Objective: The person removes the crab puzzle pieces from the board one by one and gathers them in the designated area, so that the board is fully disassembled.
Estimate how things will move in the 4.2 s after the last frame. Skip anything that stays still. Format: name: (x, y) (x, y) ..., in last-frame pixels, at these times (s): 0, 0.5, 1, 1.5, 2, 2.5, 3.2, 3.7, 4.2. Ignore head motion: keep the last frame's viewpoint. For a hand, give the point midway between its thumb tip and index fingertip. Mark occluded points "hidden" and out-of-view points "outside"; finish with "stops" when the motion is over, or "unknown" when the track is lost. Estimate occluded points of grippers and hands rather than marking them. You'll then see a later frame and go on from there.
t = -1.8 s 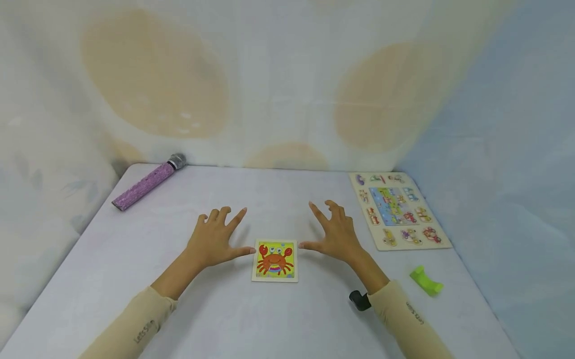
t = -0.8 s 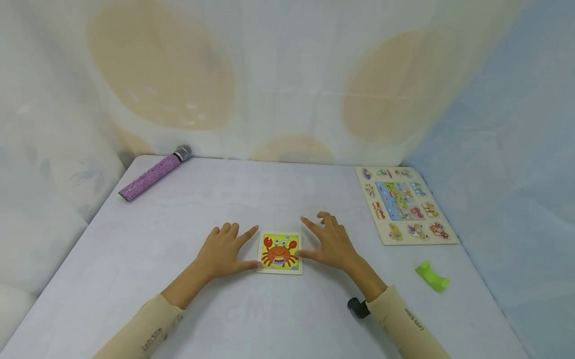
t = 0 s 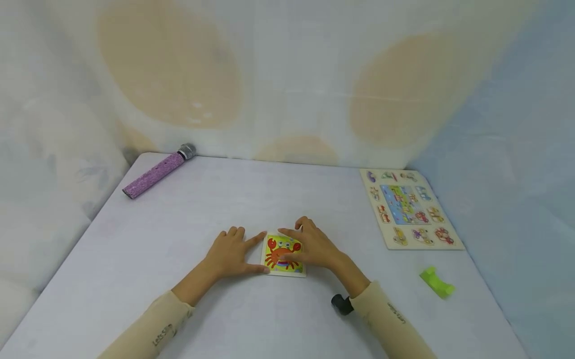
left hand: (269, 252) (269, 252) (269, 252) (269, 252) (269, 253) (281, 267) (285, 263) (283, 265) (269, 271)
right hand: (280, 245) (272, 248) (269, 246) (267, 246) (273, 239) (276, 235) (279, 235) (276, 235) (276, 242)

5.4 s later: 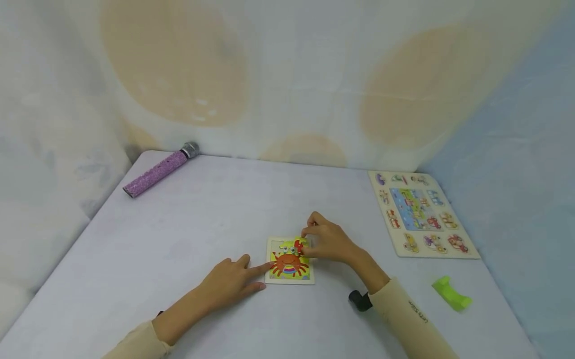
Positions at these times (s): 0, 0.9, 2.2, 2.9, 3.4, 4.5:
crab claw puzzle piece: (300, 245) (333, 246) hidden hidden hidden hidden
left hand: (271, 277) (271, 277) (280, 264) (288, 256) (286, 253) (278, 256)
right hand: (303, 247) (335, 247) (294, 250) (306, 251) (302, 250) (291, 247)

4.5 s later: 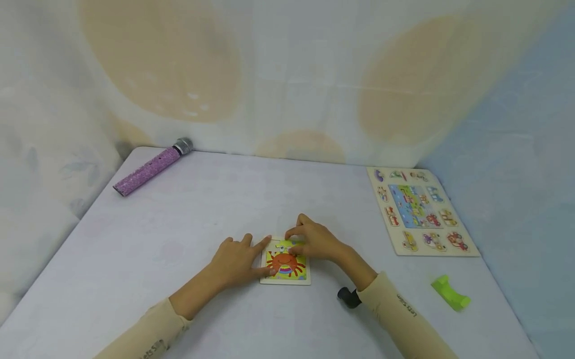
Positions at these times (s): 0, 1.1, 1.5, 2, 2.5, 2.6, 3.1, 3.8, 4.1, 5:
crab eyes puzzle piece: (285, 246) (285, 246) (285, 246) (285, 246) (285, 246) (285, 246) (286, 247) (290, 242) (325, 242) (352, 248)
right hand: (288, 247) (289, 246) (290, 247) (291, 247) (294, 246) (294, 246) (288, 247) (297, 245) (331, 245) (352, 247)

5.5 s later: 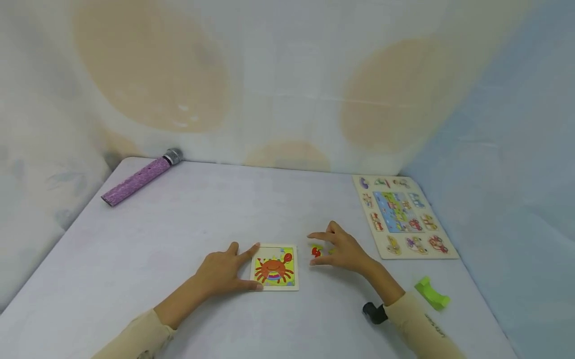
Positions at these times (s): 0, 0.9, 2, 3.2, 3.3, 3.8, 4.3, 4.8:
crab claw puzzle piece: (287, 255) (287, 255) (288, 256) (289, 257) (289, 257) (299, 257) (312, 258) (337, 256)
right hand: (310, 251) (290, 257) (291, 258) (292, 258) (292, 258) (302, 258) (315, 257) (340, 258)

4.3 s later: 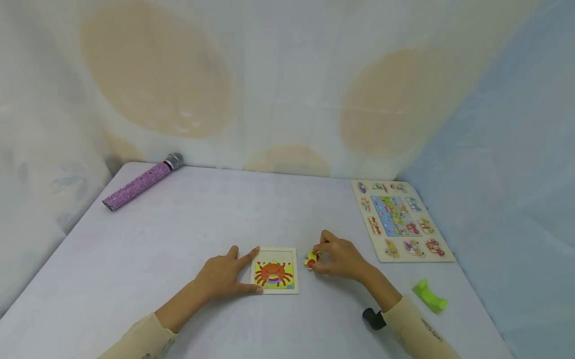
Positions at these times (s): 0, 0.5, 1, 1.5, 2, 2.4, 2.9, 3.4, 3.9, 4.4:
crab claw puzzle piece: (312, 260) (336, 259) (356, 262) stops
left hand: (262, 269) (263, 269) (263, 270) (262, 270) (262, 269) (262, 269) (261, 274) (260, 295) stops
right hand: (314, 260) (339, 260) (359, 263) (361, 262) (335, 261) (305, 263) (276, 268) (262, 265) (260, 265) (264, 259)

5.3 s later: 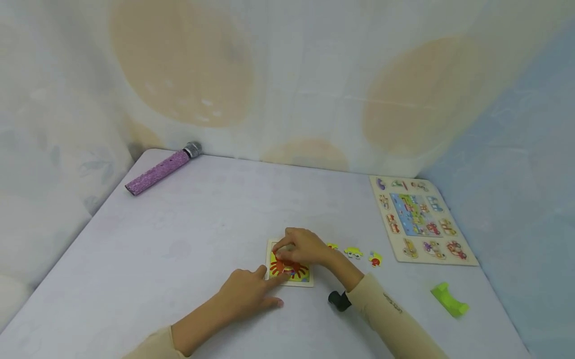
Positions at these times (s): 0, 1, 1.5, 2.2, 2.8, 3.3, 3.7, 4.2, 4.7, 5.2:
crab legs puzzle piece: (277, 260) (277, 260) (277, 261) (286, 257) (324, 266) (332, 269) (330, 269) (330, 269) hidden hidden
left hand: (287, 288) (285, 283) (272, 261) (271, 261) (271, 262) (271, 262) (271, 261) (271, 261) (280, 284) (283, 296)
right hand: (277, 255) (283, 254) (280, 261) (287, 258) (326, 269) (332, 271) (327, 269) (305, 269) (292, 262) (289, 260)

